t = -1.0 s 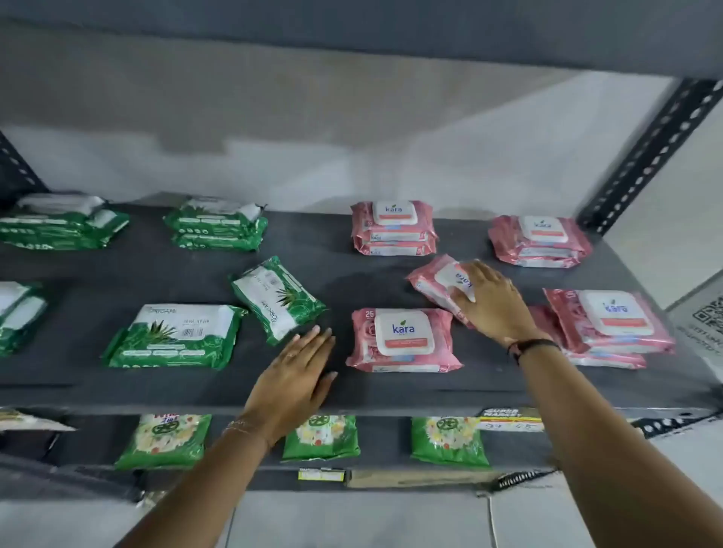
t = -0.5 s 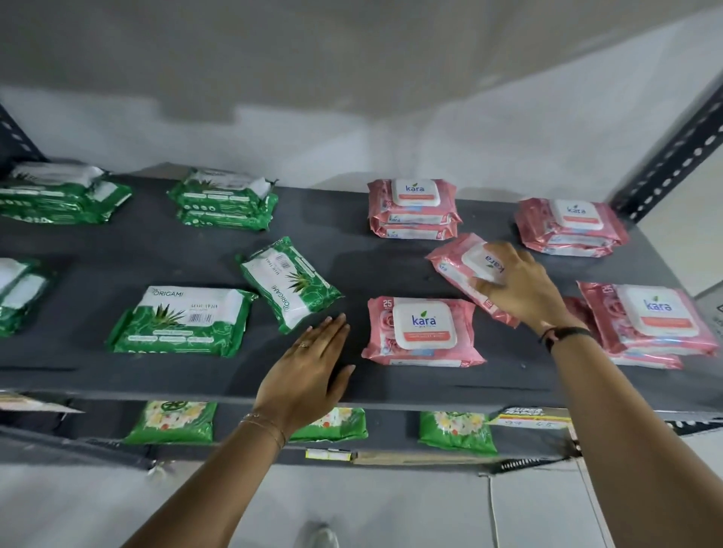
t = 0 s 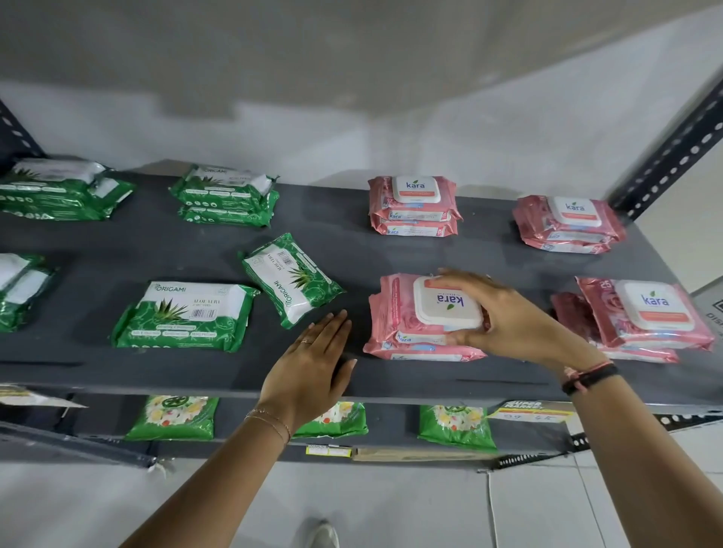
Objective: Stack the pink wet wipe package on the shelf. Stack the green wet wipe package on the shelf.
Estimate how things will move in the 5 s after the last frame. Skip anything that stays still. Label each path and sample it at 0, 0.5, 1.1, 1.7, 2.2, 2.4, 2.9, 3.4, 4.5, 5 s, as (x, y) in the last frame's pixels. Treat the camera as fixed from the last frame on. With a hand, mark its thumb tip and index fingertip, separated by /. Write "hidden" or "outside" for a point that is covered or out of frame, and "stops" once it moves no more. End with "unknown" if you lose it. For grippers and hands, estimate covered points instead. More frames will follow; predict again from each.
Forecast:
green Origami wet wipe pack: (291, 279) (291, 279) (291, 279) (291, 279) (291, 279) (291, 279) (291, 279) (285, 279) (166, 309) (168, 308)
left hand: (355, 347)/(342, 327) (355, 347)/(342, 327) (355, 348)/(342, 328) (357, 347)/(342, 327) (356, 346)/(341, 327) (357, 347)/(340, 328) (238, 333)/(225, 304) (116, 344)/(115, 321) (116, 348)/(121, 319) (114, 348)/(121, 318)
right hand: (440, 342)/(426, 282) (459, 304)/(444, 270) (447, 331)/(437, 276) (437, 338)/(422, 265) (434, 343)/(425, 265) (433, 345)/(425, 263) (322, 289)/(325, 231) (261, 287)/(289, 251) (158, 304)/(165, 274) (187, 329)/(154, 269)

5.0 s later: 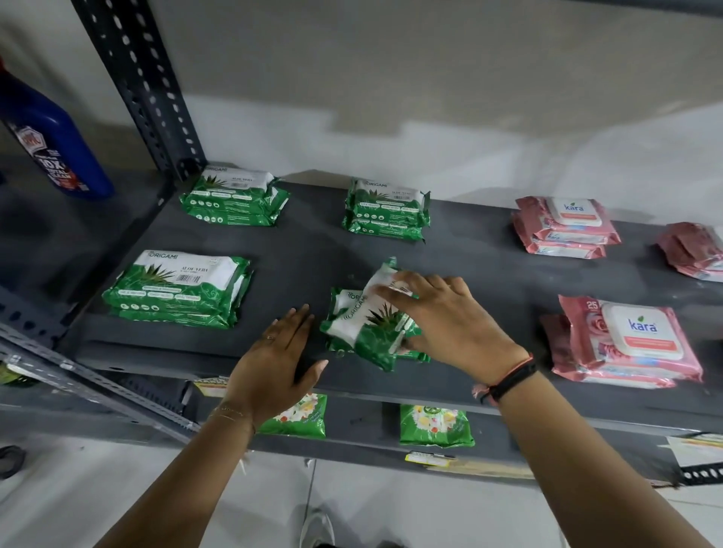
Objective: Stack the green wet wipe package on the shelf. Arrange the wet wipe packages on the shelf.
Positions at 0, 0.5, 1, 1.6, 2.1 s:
left hand: (327, 351)/(307, 322) (327, 349)/(307, 322) (326, 352)/(308, 319) (376, 280)/(354, 243) (432, 295)/(394, 272)
right hand: (401, 339)/(373, 281) (398, 334)/(376, 269) (387, 340)/(380, 271) (583, 300)/(588, 277) (620, 305)/(603, 276)

